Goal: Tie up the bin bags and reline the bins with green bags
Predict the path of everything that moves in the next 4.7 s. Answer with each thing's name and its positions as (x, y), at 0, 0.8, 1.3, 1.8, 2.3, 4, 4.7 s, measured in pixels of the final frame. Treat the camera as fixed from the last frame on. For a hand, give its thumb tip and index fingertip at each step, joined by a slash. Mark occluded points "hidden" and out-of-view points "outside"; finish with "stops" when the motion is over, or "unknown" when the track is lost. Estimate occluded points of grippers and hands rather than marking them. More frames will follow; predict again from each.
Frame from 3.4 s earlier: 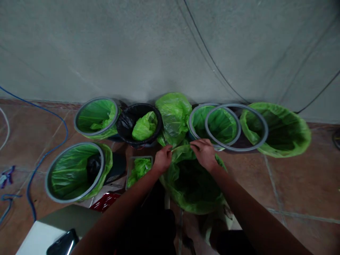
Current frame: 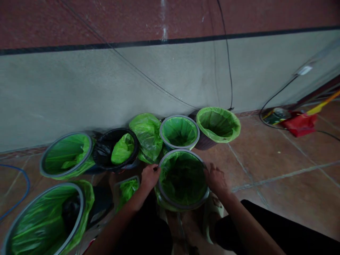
left hand: (159, 169)/(159, 166) (156, 170)/(157, 172) (162, 208)/(164, 200) (164, 198)/(165, 199) (165, 196)/(166, 201) (159, 195)/(158, 193) (158, 185)/(158, 186)

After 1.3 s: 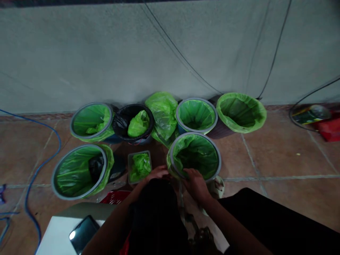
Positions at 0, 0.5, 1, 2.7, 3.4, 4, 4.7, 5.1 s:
grey plastic bin rim ring: (195, 157) (195, 158) (195, 158) (194, 157) (194, 157) (194, 157) (199, 160) (209, 165)
dark round waste bin: (195, 161) (195, 161) (195, 161) (195, 161) (195, 161) (195, 161) (196, 163) (204, 166)
left hand: (171, 177)/(172, 171) (173, 171)/(173, 172) (174, 169)/(173, 173) (168, 167)/(168, 166) (168, 159)/(168, 161) (167, 160)/(167, 161) (188, 183)/(188, 183) (178, 171)/(176, 170)
right hand: (183, 179)/(182, 172) (182, 177)/(179, 175) (181, 178)/(179, 173) (179, 166)/(177, 170) (176, 162)/(177, 167) (180, 159)/(179, 161) (198, 176)/(198, 179) (193, 180)/(191, 178)

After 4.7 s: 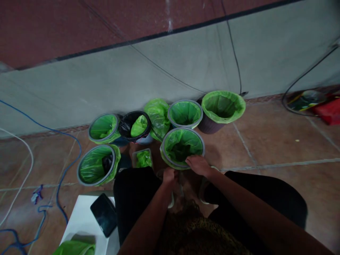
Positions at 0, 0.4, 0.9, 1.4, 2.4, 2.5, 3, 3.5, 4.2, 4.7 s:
grey plastic bin rim ring: (183, 147) (188, 148) (191, 149) (191, 149) (191, 149) (191, 149) (191, 149) (190, 151) (196, 150) (197, 148)
green bin bag: (183, 148) (187, 149) (195, 150) (196, 155) stops
dark round waste bin: (183, 151) (188, 151) (195, 155) stops
left hand: (178, 168)/(179, 168) (170, 159)/(169, 159) (170, 146)/(172, 148) (176, 157)/(177, 156) (172, 152)/(174, 152) (172, 152)/(174, 152) (170, 153)/(172, 152) unknown
right hand: (186, 161)/(187, 165) (182, 165)/(182, 165) (181, 147)/(179, 148) (179, 152)/(177, 155) (182, 157)/(180, 158) (182, 157)/(180, 158) (180, 154)/(179, 154) (177, 161)/(174, 156) (205, 137)/(210, 130) (205, 140)/(205, 135)

